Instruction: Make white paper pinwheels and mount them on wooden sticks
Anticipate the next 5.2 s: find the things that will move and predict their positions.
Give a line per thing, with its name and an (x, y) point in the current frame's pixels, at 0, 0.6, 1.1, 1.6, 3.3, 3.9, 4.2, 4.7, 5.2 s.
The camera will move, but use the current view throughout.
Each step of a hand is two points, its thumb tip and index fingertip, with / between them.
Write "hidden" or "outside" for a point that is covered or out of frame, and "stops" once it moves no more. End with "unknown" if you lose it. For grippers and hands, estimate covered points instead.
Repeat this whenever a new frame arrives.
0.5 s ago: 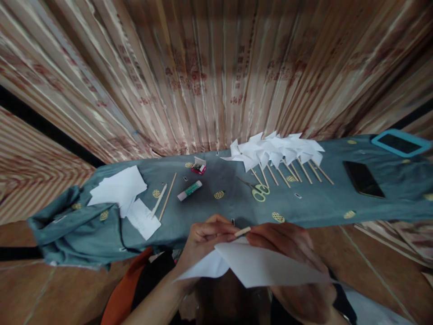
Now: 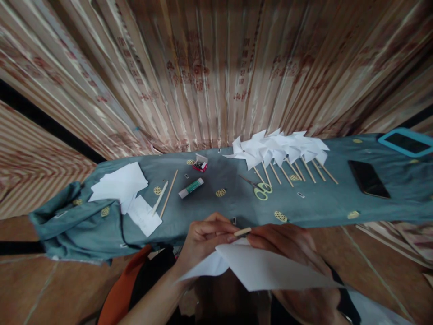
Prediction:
white paper pinwheel: (245, 263) (245, 264) (247, 266) (247, 265) (216, 224) (221, 224) stops
wooden stick: (235, 235) (236, 236) (237, 236) (237, 237) (216, 277) (228, 272) (224, 272) stops
left hand: (237, 238)/(238, 232) (237, 239)/(240, 235) (237, 239)/(241, 235) (237, 239)/(241, 236) (221, 239)/(218, 236) (228, 237)/(222, 237) (227, 237)/(223, 239) (224, 249)/(230, 249) (224, 246)/(231, 250)
right hand: (259, 249)/(250, 241) (258, 252)/(250, 240) (260, 253)/(249, 240) (259, 257)/(249, 240) (215, 227)/(223, 224) (225, 224)/(223, 221) stops

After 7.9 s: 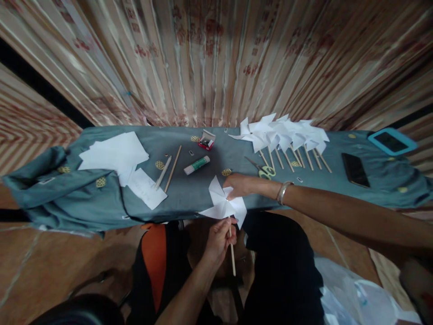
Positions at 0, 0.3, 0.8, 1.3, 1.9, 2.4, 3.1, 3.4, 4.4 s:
white paper pinwheel: (226, 200) (226, 200) (226, 198) (225, 200) (235, 192) (263, 217) outside outside (265, 246)
wooden stick: (231, 240) (231, 241) (227, 239) (229, 241) (218, 236) (238, 215) outside hidden (245, 213)
left hand: (233, 218)/(237, 223) (234, 218)/(237, 223) (233, 219)/(236, 224) (233, 219)/(236, 224) (221, 213)/(224, 215) (246, 215)/(249, 214) outside/(304, 314) unknown
right hand: (230, 200)/(227, 198) (230, 201)/(229, 196) (229, 200)/(232, 198) (229, 201)/(231, 198) (241, 196)/(241, 197) (273, 219)/(272, 223) outside outside (285, 238)/(274, 238)

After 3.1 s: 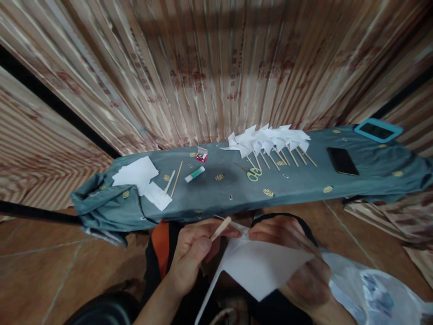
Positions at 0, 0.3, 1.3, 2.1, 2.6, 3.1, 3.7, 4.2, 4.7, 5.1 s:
white paper pinwheel: (249, 262) (244, 267) (223, 211) (225, 200) (224, 197) (227, 199) (227, 201) (227, 193) (231, 197) (230, 195)
wooden stick: (211, 240) (210, 252) (217, 196) (219, 201) (225, 202) (223, 199) (220, 198) (225, 201) (229, 203) (230, 204)
left hand: (208, 237)/(235, 238) (210, 253)/(241, 251) (223, 195)/(224, 192) (219, 200)/(221, 202) (221, 205)/(223, 208) (220, 199)/(222, 201) (219, 198)/(221, 200) unknown
right hand: (268, 241)/(250, 241) (259, 249)/(249, 248) (238, 205)/(227, 205) (237, 198)/(229, 192) (234, 195)/(227, 190) (236, 197)/(229, 193) (236, 199)/(230, 197) (234, 192)/(229, 188) (238, 197)/(231, 192) (239, 195)/(231, 190)

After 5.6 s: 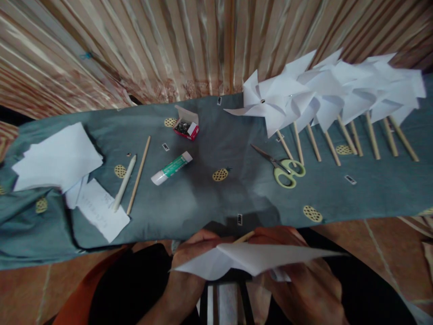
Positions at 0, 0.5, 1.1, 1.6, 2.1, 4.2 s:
white paper pinwheel: (248, 258) (236, 228) (223, 223) (225, 225) (225, 222) (225, 218)
wooden stick: (237, 241) (225, 268) (210, 301) (219, 294) (228, 300) (219, 294)
left hand: (221, 248)/(224, 249) (230, 252)/(232, 248) (231, 269)/(225, 256) (232, 263)/(228, 253) (239, 266)/(238, 264) (233, 262)/(233, 262)
right hand: (269, 261)/(253, 251) (244, 229)/(243, 232) (229, 225)/(230, 221) (231, 226)/(230, 218) (231, 222)/(230, 218) (225, 233)/(222, 204)

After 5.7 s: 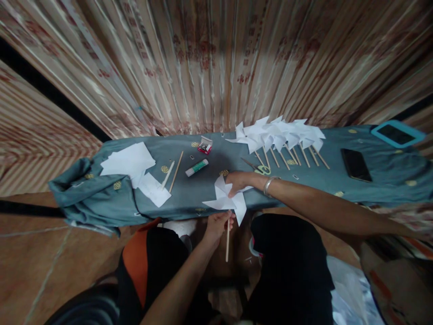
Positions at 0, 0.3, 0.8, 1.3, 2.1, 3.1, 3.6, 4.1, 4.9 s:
white paper pinwheel: (228, 197) (228, 196) (228, 197) (223, 183) (220, 143) (221, 138) (233, 141) (234, 139) (236, 146)
wooden stick: (228, 232) (212, 228) (210, 225) (206, 215) (218, 171) (222, 166) (229, 168) (230, 167) (230, 172)
left hand: (235, 209)/(235, 218) (228, 209)/(226, 215) (225, 210)/(223, 215) (220, 198)/(219, 203) (223, 160)/(221, 158) (224, 170)/(224, 168) (230, 173)/(229, 171) stops
right hand: (231, 198)/(227, 193) (229, 201)/(228, 193) (230, 200)/(229, 194) (228, 163)/(232, 162) (216, 183)/(215, 188) (223, 175)/(220, 178) (246, 156)/(245, 154) (242, 160)/(244, 169) (272, 149)/(270, 150)

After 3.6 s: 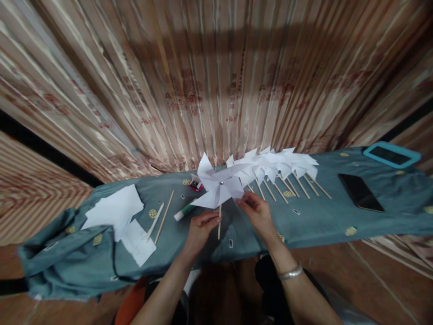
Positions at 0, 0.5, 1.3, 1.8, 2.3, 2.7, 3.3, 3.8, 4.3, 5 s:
white paper pinwheel: (221, 182) (222, 181) (226, 186) (223, 183) (225, 184) (225, 184) (226, 183) (225, 182) (226, 183) (231, 188)
right hand: (236, 200)/(236, 195) (231, 207)/(235, 215) (262, 192)/(261, 191) (240, 204)/(241, 208) (223, 212)/(225, 219) (253, 194)/(251, 203) (246, 197)/(246, 202) (228, 209)/(230, 217) (226, 211)/(227, 220) (258, 190)/(250, 188)

